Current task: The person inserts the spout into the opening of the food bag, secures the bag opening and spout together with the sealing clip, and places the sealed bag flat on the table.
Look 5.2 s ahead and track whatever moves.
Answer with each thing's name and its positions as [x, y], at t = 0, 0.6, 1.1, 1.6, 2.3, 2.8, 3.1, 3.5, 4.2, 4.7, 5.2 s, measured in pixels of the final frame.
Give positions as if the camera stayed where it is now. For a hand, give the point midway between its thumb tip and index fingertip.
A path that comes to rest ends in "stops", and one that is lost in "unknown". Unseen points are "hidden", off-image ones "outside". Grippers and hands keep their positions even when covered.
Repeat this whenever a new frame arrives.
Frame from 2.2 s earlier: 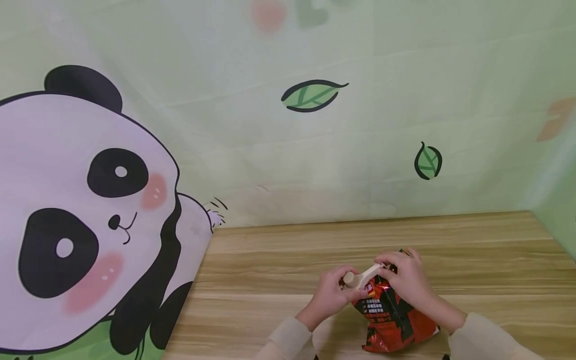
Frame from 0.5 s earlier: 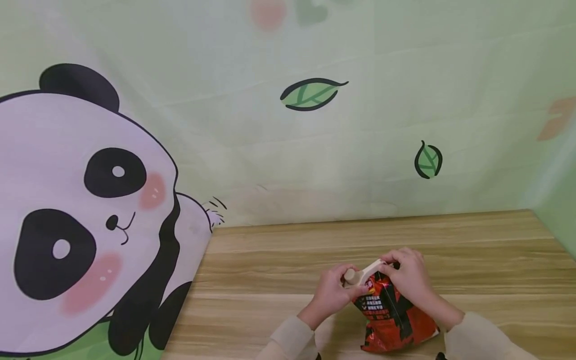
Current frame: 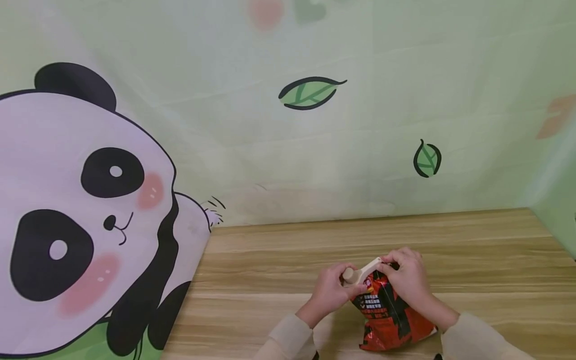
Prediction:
right hand: [368, 257] [367, 258] [367, 257] [367, 258] [367, 259] [369, 261] [369, 261] [369, 259] [365, 261] [371, 265] [375, 269]

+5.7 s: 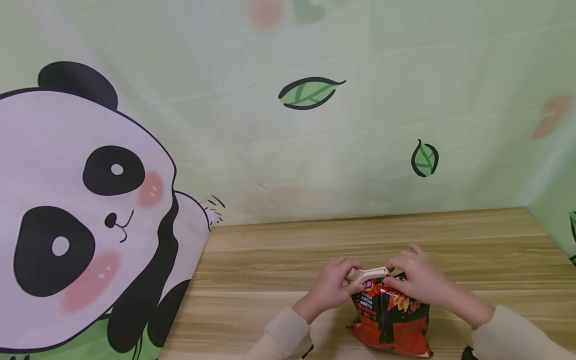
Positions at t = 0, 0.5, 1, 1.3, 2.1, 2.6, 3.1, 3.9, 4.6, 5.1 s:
red and black snack bag: [391, 315] [390, 314] [389, 312] [388, 310] [387, 307] [387, 303] [385, 300] [381, 299] stops
cream sealing clip with spout: [364, 275] [363, 274] [362, 273] [361, 271] [358, 269] [353, 267] [347, 265] [343, 264] stops
left hand: [355, 270] [354, 269] [354, 268] [354, 267] [350, 264] [344, 260] [337, 258] [327, 275] [356, 295] [355, 291]
right hand: [371, 269] [367, 262] [368, 259] [368, 256] [364, 254] [379, 248] [381, 255] [386, 266] [376, 284] [375, 283]

